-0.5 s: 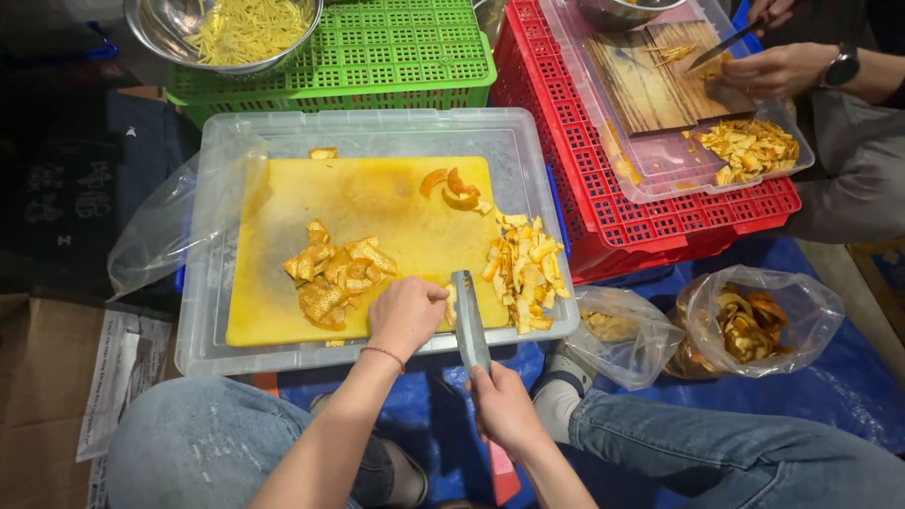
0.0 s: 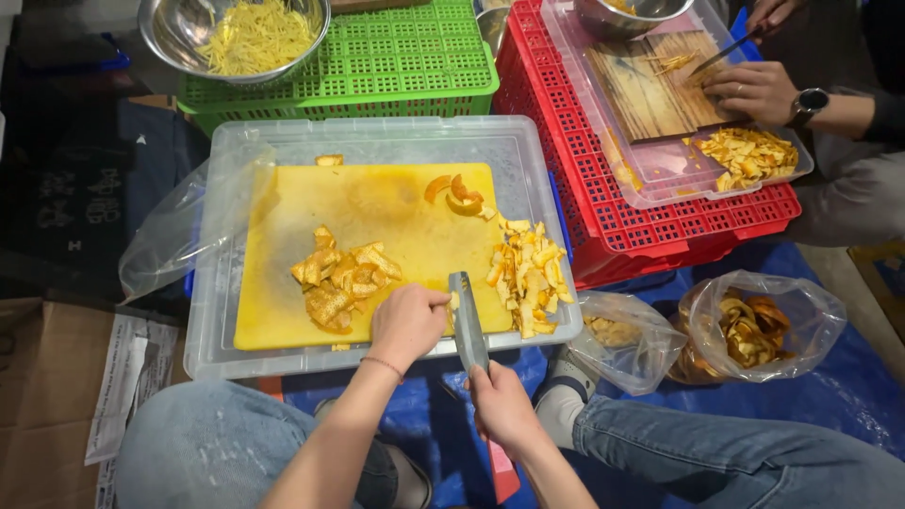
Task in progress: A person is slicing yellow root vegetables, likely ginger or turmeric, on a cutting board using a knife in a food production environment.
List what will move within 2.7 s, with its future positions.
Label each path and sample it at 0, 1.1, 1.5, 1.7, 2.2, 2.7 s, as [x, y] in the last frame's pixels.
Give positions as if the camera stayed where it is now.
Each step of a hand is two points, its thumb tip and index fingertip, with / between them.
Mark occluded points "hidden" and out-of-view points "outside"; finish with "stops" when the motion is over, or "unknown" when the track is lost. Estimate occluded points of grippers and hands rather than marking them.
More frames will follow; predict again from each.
kitchen knife with pink handle: [477, 368] [515, 364] [563, 340] [574, 336] [602, 339] [593, 339]
small pale yellow peel slice: [451, 305] [474, 301] [539, 311] [543, 310] hidden hidden
left hand: [433, 307]/[452, 303] [491, 308]/[502, 293] [523, 297]/[551, 272] [527, 301]/[554, 280] [469, 287]/[472, 274] [425, 292]/[431, 282]
right hand: [476, 366]/[472, 387] [510, 365]/[505, 391] [563, 343]/[550, 368] [570, 336]/[564, 364] [601, 332]/[581, 353] [582, 344]/[582, 370]

